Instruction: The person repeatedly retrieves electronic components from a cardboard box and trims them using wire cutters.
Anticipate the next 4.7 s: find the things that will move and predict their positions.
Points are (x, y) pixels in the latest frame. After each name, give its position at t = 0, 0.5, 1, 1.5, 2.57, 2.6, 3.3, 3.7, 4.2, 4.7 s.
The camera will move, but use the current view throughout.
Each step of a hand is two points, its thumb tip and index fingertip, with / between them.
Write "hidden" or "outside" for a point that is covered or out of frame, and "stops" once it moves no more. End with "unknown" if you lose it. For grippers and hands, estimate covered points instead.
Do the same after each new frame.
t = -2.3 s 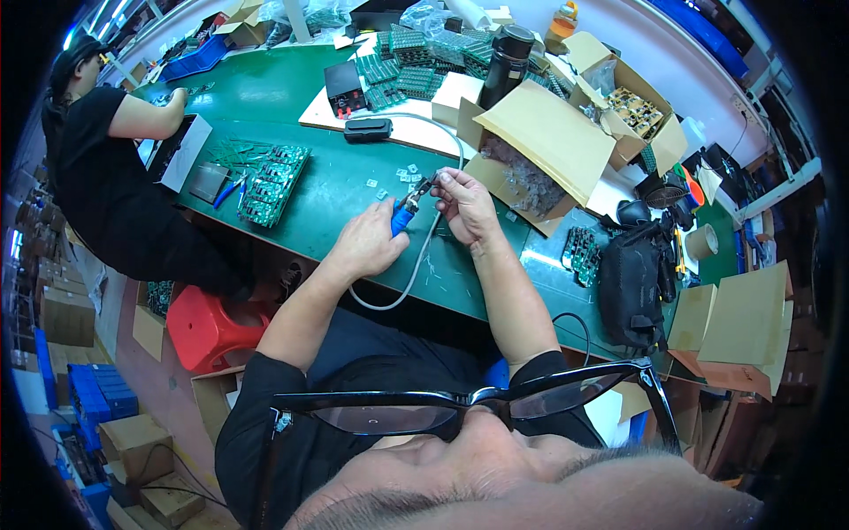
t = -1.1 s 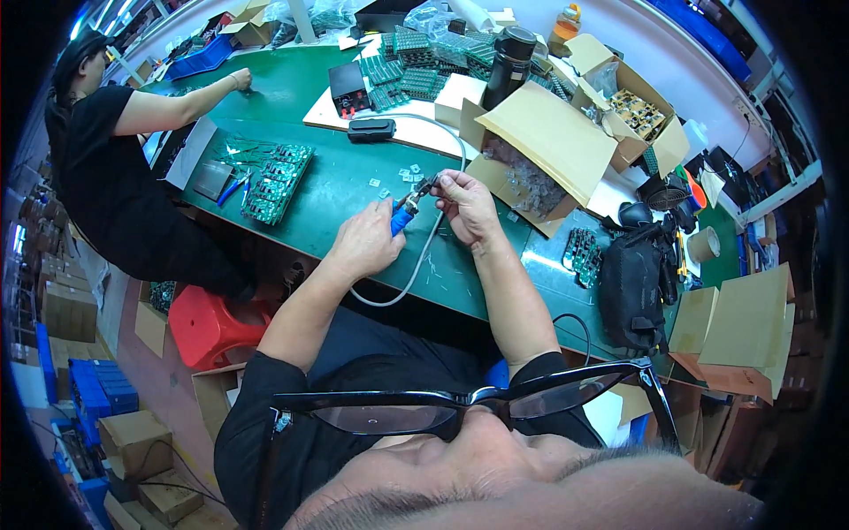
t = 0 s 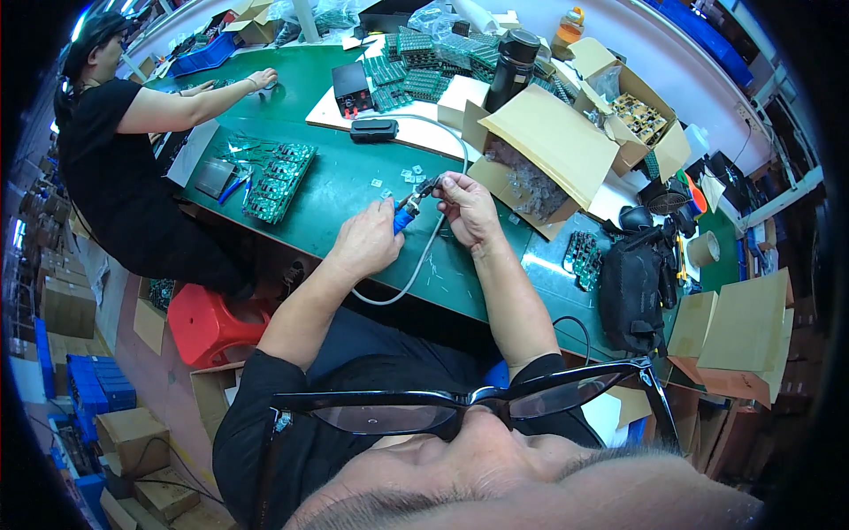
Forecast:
blue-handled wire cutters with grey cord: (406, 212) (404, 214) (379, 211) stops
small clear plastic component: hidden hidden hidden hidden (515, 200) (516, 203) (473, 191) (447, 184) stops
left hand: (395, 233)/(386, 202) (393, 230)/(387, 216) (377, 221)/(406, 213) (371, 218)/(406, 210) (375, 212)/(411, 211) (375, 212)/(411, 211) (381, 206)/(417, 207) (379, 204)/(416, 208) (371, 207)/(412, 209) (374, 212)/(412, 213)
right hand: (445, 179)/(440, 177) (444, 179)/(440, 178) (442, 181)/(439, 182) (501, 189)/(501, 175) (518, 206)/(522, 198) (517, 211)/(521, 204) (512, 220)/(508, 216) (451, 186)/(450, 184) stops

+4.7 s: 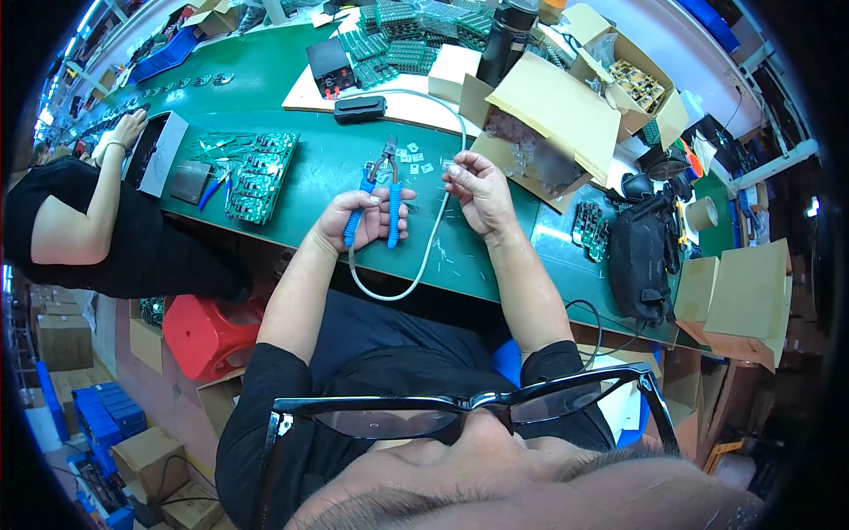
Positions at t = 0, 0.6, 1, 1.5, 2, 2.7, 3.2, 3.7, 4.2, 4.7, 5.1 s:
blue-handled wire cutters with grey cord: (381, 193) (393, 196) (397, 205) (395, 210) (396, 212) (396, 210) (393, 209) (397, 210) (385, 204) (347, 194) (344, 200)
small clear plastic component: (447, 166) (442, 170) (436, 173) (434, 179) (434, 182) (434, 184) (434, 182) (434, 181) (434, 179) hidden hidden
left hand: (373, 200)/(412, 195) (396, 220)/(403, 213) (389, 232)/(384, 201) (383, 232)/(376, 192) (384, 233)/(379, 192) (379, 232)/(377, 203) (381, 228)/(376, 202) (388, 228)/(382, 203) (382, 224)/(381, 212) (344, 206)/(376, 193) (339, 210)/(373, 196)
right hand: (453, 167)/(456, 159) (450, 175)/(453, 166) (444, 175)/(446, 168) (441, 179)/(442, 170) (443, 181)/(444, 173) (441, 184)/(444, 176) (442, 181)/(444, 174) (441, 180)/(442, 173) (440, 179)/(443, 173) (463, 172)/(464, 155) (503, 170)/(499, 165)

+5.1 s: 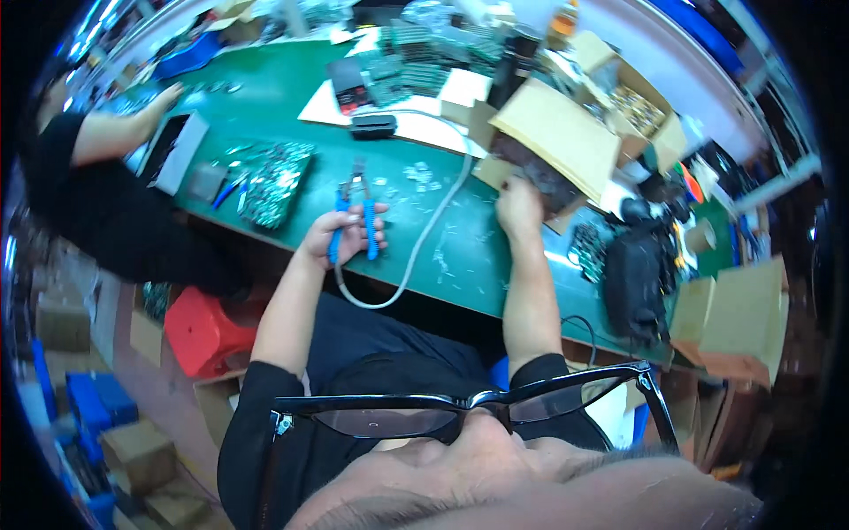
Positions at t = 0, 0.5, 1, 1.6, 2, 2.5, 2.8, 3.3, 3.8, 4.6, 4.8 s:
blue-handled wire cutters with grey cord: (356, 209) (355, 208) (367, 209) (407, 220) (412, 220) (415, 220) (415, 222) (406, 223) stops
left hand: (350, 219)/(383, 208) (354, 218)/(386, 205) (372, 223)/(389, 211) (408, 246)/(401, 240) (415, 245)/(402, 238) (418, 245)/(408, 236) (416, 241)/(405, 235) (406, 241)/(395, 238) (412, 246)/(401, 246) (407, 243)/(391, 239) (405, 244)/(389, 241)
right hand: (508, 192)/(504, 187) (491, 177)/(491, 171) (450, 188)/(448, 180) (455, 185)/(455, 179) (458, 181)/(460, 178) (454, 182)/(456, 181) (455, 183)/(457, 183) (450, 187)/(453, 186) stops

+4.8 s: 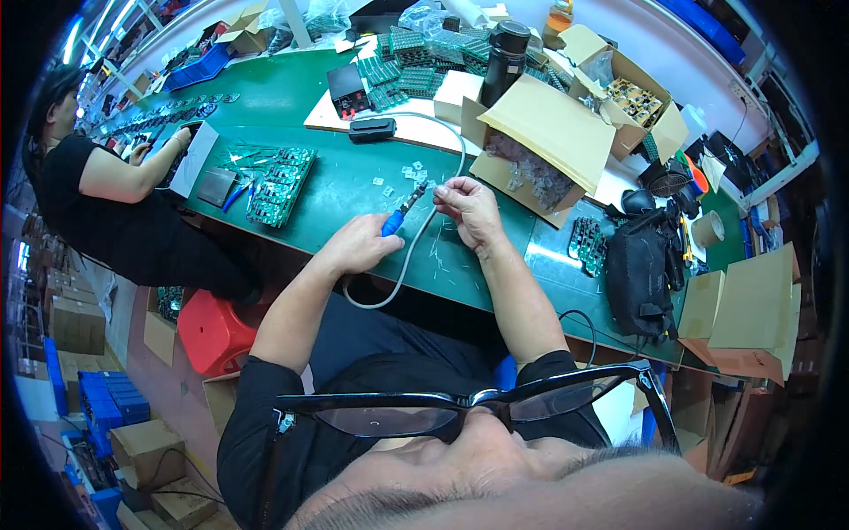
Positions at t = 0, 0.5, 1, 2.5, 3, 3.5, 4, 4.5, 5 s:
blue-handled wire cutters with grey cord: (395, 220) (401, 220) (384, 211) (366, 205) (358, 207) (361, 211) (392, 211) (401, 216) (402, 219)
small clear plastic component: hidden hidden hidden (465, 179) (438, 180) (445, 177) (447, 179) (443, 183) (440, 186)
left hand: (398, 241)/(385, 239) (400, 242)/(390, 240) (390, 226)/(401, 223) (357, 215)/(396, 209) (348, 212)/(386, 206) (357, 212)/(389, 210) (395, 237)/(402, 223) (406, 240)/(394, 232) (406, 242)/(390, 238)
right hand: (439, 188)/(444, 186) (439, 187)/(445, 185) (443, 187)/(447, 185) (471, 176)/(471, 171) (442, 182)/(441, 175) (442, 185)/(443, 173) (455, 179)/(451, 172) (451, 186)/(452, 178) (444, 189)/(445, 179)

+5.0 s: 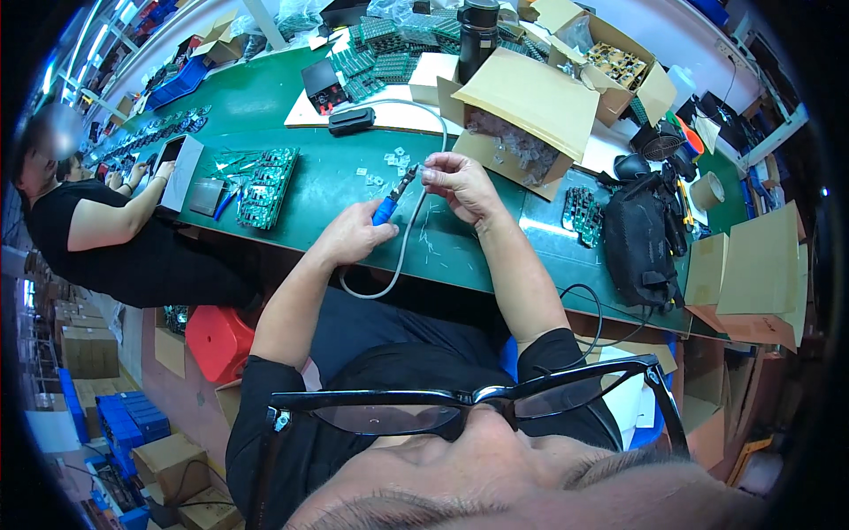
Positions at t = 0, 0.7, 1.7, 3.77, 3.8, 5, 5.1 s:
blue-handled wire cutters with grey cord: (387, 207) (390, 207) (392, 207) (369, 203) (368, 204) (362, 203) (370, 206)
left hand: (393, 229)/(378, 228) (395, 231)/(384, 227) (390, 223)/(383, 209) (378, 217)/(392, 215) (374, 217)/(392, 213) (359, 214)/(392, 204) (368, 215)/(395, 206)
right hand: (426, 172)/(427, 162) (431, 172)/(429, 165) (430, 171)/(432, 164) (431, 169)/(432, 166) (431, 170)/(432, 167) (449, 161)/(447, 152) (442, 166)/(440, 156)

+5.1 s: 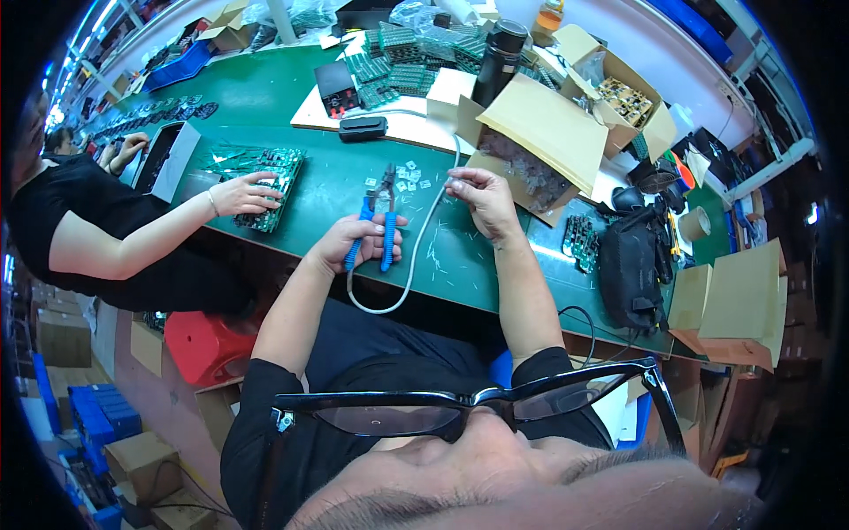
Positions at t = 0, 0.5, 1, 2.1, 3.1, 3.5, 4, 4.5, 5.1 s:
blue-handled wire cutters with grey cord: (378, 217) (405, 216) (403, 220) (402, 222) (384, 213) (369, 211) (371, 212) (376, 213) (397, 217)
small clear plastic component: hidden hidden hidden hidden hidden hidden hidden (449, 174) (432, 180)
left hand: (377, 228)/(402, 220) (411, 243)/(396, 238) (407, 239)/(394, 230) (405, 240)/(393, 233) (392, 229)/(399, 227) (366, 218)/(400, 213) (366, 223)/(399, 216) (374, 221)/(402, 215) (406, 240)/(392, 234)
right hand: (453, 184)/(451, 173) (448, 187)/(450, 177) (445, 189)/(447, 180) (442, 190)/(444, 183) (442, 188)/(444, 182) (465, 181)/(465, 166) (500, 175)/(498, 167) (450, 178)/(449, 168) (442, 183)/(443, 167)

